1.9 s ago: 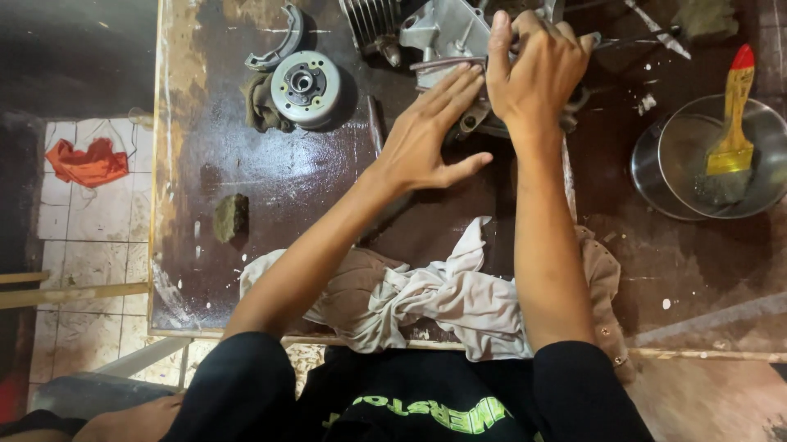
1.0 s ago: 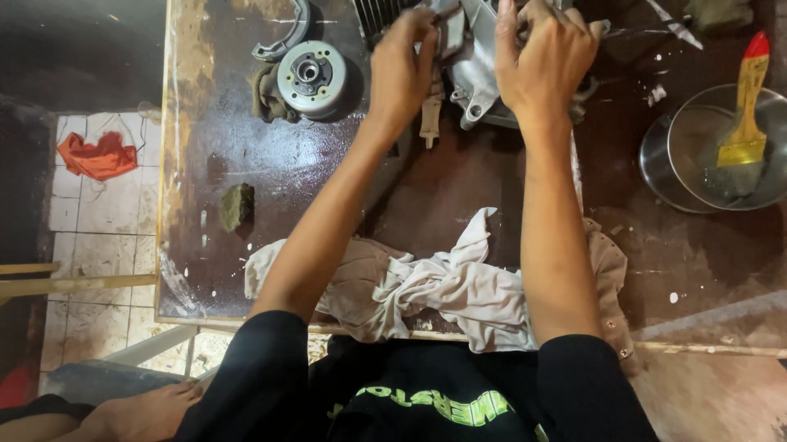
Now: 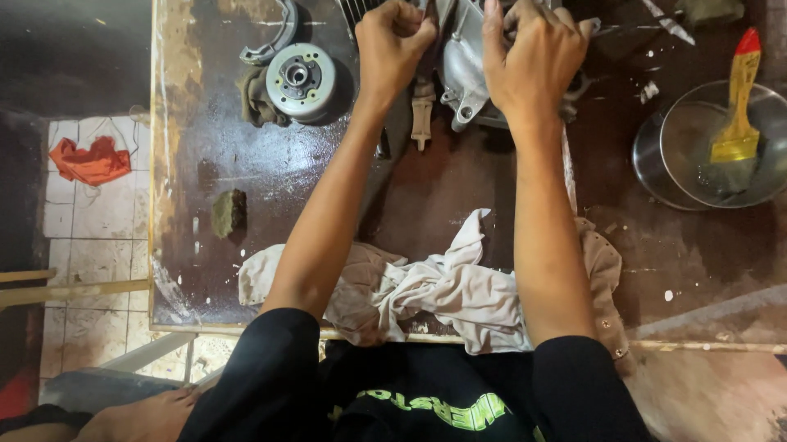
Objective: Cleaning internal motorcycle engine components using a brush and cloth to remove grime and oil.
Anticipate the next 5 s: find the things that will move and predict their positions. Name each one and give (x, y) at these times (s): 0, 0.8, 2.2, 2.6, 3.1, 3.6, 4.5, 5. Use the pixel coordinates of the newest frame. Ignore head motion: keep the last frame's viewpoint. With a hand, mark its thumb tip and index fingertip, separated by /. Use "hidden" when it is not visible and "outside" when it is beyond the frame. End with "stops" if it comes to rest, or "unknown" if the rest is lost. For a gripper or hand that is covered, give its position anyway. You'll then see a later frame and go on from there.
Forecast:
folded piece of sandpaper: (424, 15) (428, 20) (429, 17) (429, 19) (429, 23) (421, 26) (424, 29) (440, 57)
left hand: (428, 19)/(418, 25) (428, 41)/(417, 36) (430, 27)/(423, 26) (430, 23)/(418, 23) (432, 32)/(422, 34) (425, 32)/(409, 35) (430, 34)/(417, 32) (454, 67)/(443, 38)

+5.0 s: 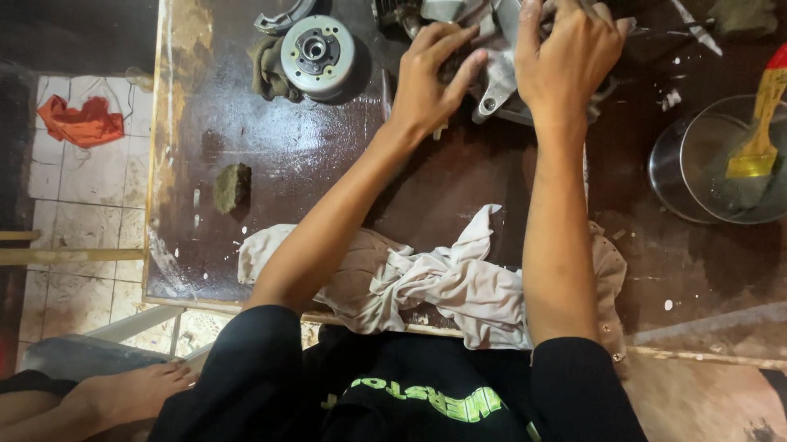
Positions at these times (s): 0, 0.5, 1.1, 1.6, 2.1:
folded piece of sandpaper: (465, 43) (466, 23) (458, 24) (451, 25) (460, 28)
left hand: (478, 54)/(469, 23) (469, 60)/(460, 23) (420, 16)/(421, 8) (446, 65)/(448, 31) (433, 54)/(453, 23)

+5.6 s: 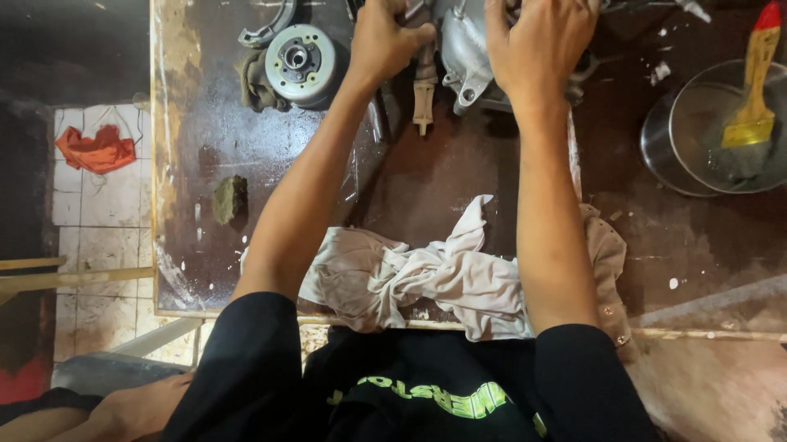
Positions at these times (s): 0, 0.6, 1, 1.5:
left hand: (428, 27)/(419, 22) (410, 20)/(396, 31) (424, 26)/(411, 26) (425, 29)/(411, 27)

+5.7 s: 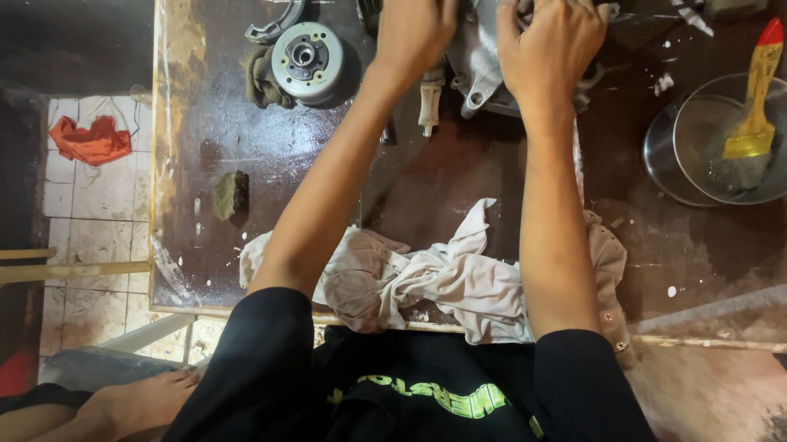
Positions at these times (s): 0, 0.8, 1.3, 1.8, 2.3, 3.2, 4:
right hand: outside/(525, 11) (482, 27)/(522, 12) stops

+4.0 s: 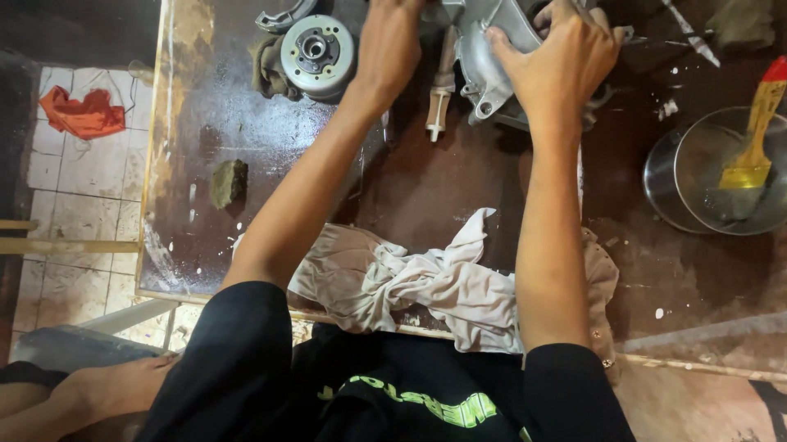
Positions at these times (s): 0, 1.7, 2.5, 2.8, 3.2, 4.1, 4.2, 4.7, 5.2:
silver engine crankcase: (516, 52) (524, 86) (524, 86) (524, 86) (524, 86) (524, 86) (524, 86) (524, 86) (518, 82)
folded piece of sandpaper: hidden (551, 56) (713, 112) (746, 123) outside (709, 195) (707, 195) (711, 192) (704, 189)
white cloth rag: (427, 282) (427, 282) (462, 288) (477, 282) (448, 277) (400, 279) (406, 278) (400, 273) (400, 273)
left hand: (401, 28)/outside (529, 38)/(517, 40) (584, 309)/(602, 302) (676, 262)/(646, 254) (526, 181)/(538, 171) (498, 341)/(505, 320) (511, 354)/(516, 334) (480, 403)/(482, 384) (472, 99)/(445, 51)
right hand: (499, 35)/(541, 28) (548, 32)/(556, 36) (740, 167)/(762, 164) outside (773, 196)/(784, 202) (691, 179)/(696, 184) (692, 179)/(697, 183) (693, 171)/(699, 176) (692, 172)/(707, 174)

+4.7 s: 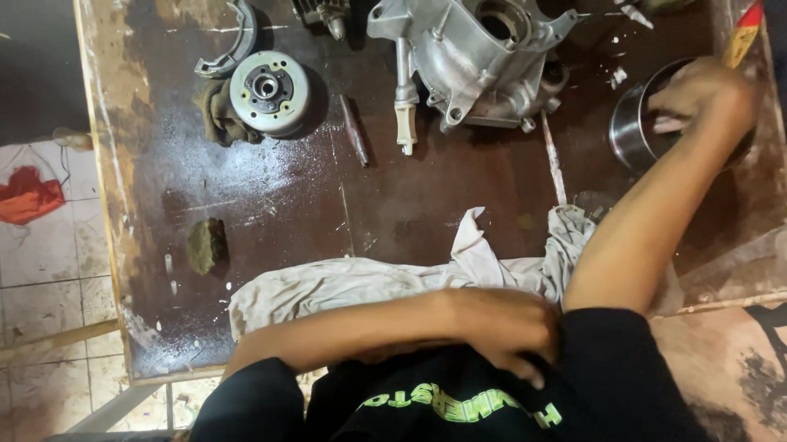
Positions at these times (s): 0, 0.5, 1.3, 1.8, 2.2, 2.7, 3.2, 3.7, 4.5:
silver engine crankcase: (473, 54) (473, 55) (460, 49) (447, 54) (448, 71) (432, 71) (434, 79) (443, 65) (437, 75)
folded piece of sandpaper: (671, 122) (667, 122) (593, 32) (561, 31) (652, 55) (667, 146) (499, 83) (462, 96) (499, 66)
left hand: (537, 380)/(531, 361) (456, 93)/(420, 51) (443, 101)/(412, 52) (404, 75)/(390, 53) (398, 77)/(380, 50) (379, 64)/(346, 40) (442, 136)/(374, 45) (448, 116)/(377, 41) (450, 115)/(384, 41)
right hand: (652, 106)/(657, 109) (654, 108)/(666, 107) (587, 47)/(575, 15) (554, 35)/(571, 11) (636, 72)/(635, 55) (658, 122)/(658, 119) (499, 95)/(493, 67) (458, 112)/(454, 91) (490, 85)/(490, 74)

